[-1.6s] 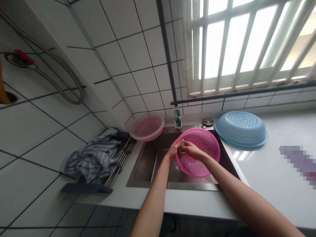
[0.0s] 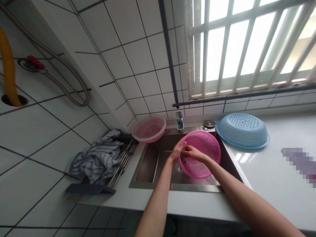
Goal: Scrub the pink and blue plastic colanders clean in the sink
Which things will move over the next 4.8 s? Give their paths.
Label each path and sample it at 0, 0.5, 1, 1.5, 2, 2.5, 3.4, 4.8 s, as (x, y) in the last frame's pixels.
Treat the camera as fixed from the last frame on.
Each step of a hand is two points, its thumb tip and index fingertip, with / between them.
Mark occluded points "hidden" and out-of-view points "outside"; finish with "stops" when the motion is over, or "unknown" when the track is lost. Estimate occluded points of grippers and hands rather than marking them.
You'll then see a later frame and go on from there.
small gray-green scouring pad: (184, 150) (183, 152) (188, 140) (192, 139) (191, 140) (193, 137) (189, 141) (183, 145)
right hand: (182, 151)/(182, 148) (182, 149)/(181, 148) (186, 143)/(186, 143) (187, 141)/(188, 141) (187, 142)/(187, 142) (189, 140)/(190, 139) (187, 143)/(187, 143) (181, 147)/(182, 147)

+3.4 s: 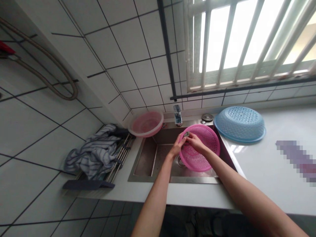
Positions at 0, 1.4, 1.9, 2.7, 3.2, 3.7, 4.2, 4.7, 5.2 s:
pink plastic colander: (199, 148) (194, 151) (195, 152) (199, 150) (197, 151) stops
small gray-green scouring pad: (187, 136) (181, 139) (179, 149) (189, 136) (185, 137) (183, 138) stops
left hand: (186, 138)/(187, 132) (180, 139)/(182, 136) stops
right hand: (185, 138)/(185, 137) (179, 141)/(179, 141) (178, 145)/(178, 145) (188, 133)/(188, 134) (184, 138)/(184, 138) (182, 139)/(182, 139) stops

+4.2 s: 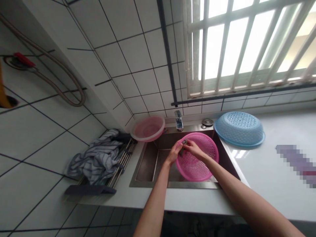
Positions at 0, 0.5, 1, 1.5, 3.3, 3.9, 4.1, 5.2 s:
small gray-green scouring pad: (184, 145) (183, 144) (183, 143) (181, 153) (181, 161) (181, 156) (188, 143) (189, 141)
left hand: (183, 143)/(184, 140) (183, 144)/(184, 140) (183, 144)/(184, 140) (185, 146)/(182, 137) (188, 152)/(188, 143) (184, 146)/(185, 140) (185, 146)/(186, 139) (186, 147)/(185, 139)
right hand: (182, 146)/(182, 146) (182, 146)/(183, 145) (182, 145)/(182, 144) (180, 150)/(181, 150) (181, 155)/(182, 155) (180, 152)/(180, 152) (187, 141)/(187, 141) (187, 140)/(187, 140)

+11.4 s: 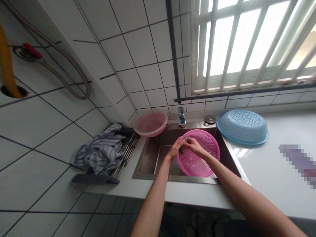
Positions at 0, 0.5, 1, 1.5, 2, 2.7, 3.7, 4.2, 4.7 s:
small gray-green scouring pad: (184, 145) (184, 145) (183, 151) (184, 147) (184, 150) (190, 139) (189, 141) stops
right hand: (182, 144)/(183, 144) (183, 142)/(183, 141) (182, 146)/(181, 146) (183, 143)/(183, 143) (183, 146)/(182, 145) (190, 135)/(190, 137) (186, 140)/(185, 140) (187, 139)/(186, 139) (187, 138)/(186, 138)

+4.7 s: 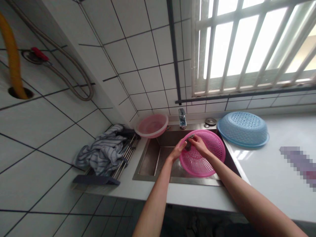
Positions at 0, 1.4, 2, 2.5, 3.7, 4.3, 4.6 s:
small gray-green scouring pad: (189, 143) (184, 150) (184, 149) (184, 150) (183, 151) (186, 143) (182, 151)
right hand: (188, 139)/(187, 139) (182, 147)/(181, 146) (183, 146)/(183, 144) (184, 143)/(184, 144) (182, 146)/(181, 147) (187, 140)/(187, 141) (182, 147)/(181, 148)

